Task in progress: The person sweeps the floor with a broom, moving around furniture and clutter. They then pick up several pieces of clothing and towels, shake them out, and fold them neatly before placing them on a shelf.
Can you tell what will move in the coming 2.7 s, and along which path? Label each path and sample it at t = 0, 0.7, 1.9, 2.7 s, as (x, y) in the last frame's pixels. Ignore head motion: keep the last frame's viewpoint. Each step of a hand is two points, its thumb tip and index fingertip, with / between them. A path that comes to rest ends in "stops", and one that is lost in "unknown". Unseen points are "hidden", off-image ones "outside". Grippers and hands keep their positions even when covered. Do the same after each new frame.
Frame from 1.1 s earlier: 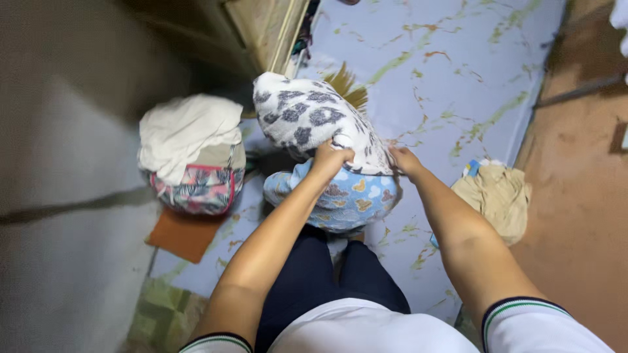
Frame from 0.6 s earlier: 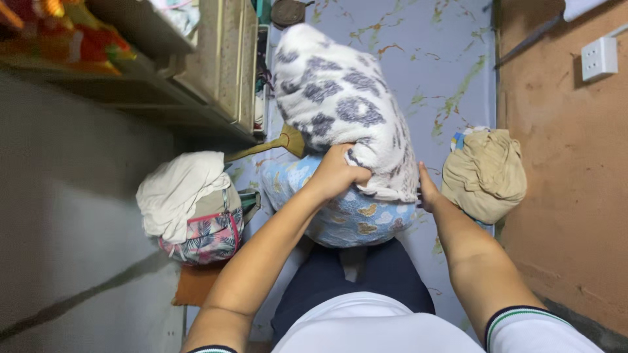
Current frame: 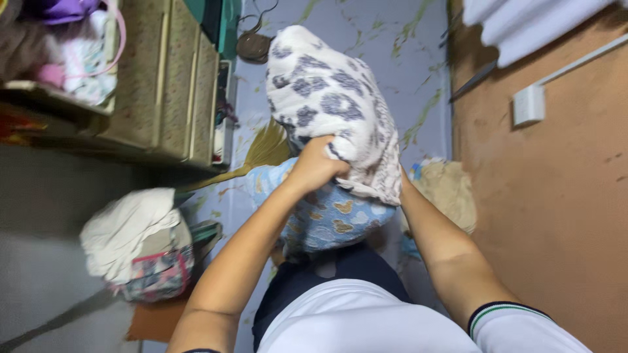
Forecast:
white blanket with gray spots: (332, 106) outside outside outside
blue patterned blanket bundle: (329, 214) (376, 98) (395, 13) (395, 13)
left hand: (345, 168)/(347, 156) (349, 27)/(348, 6) outside outside
right hand: (388, 139)/(356, 140) outside (384, 8)/outside unknown

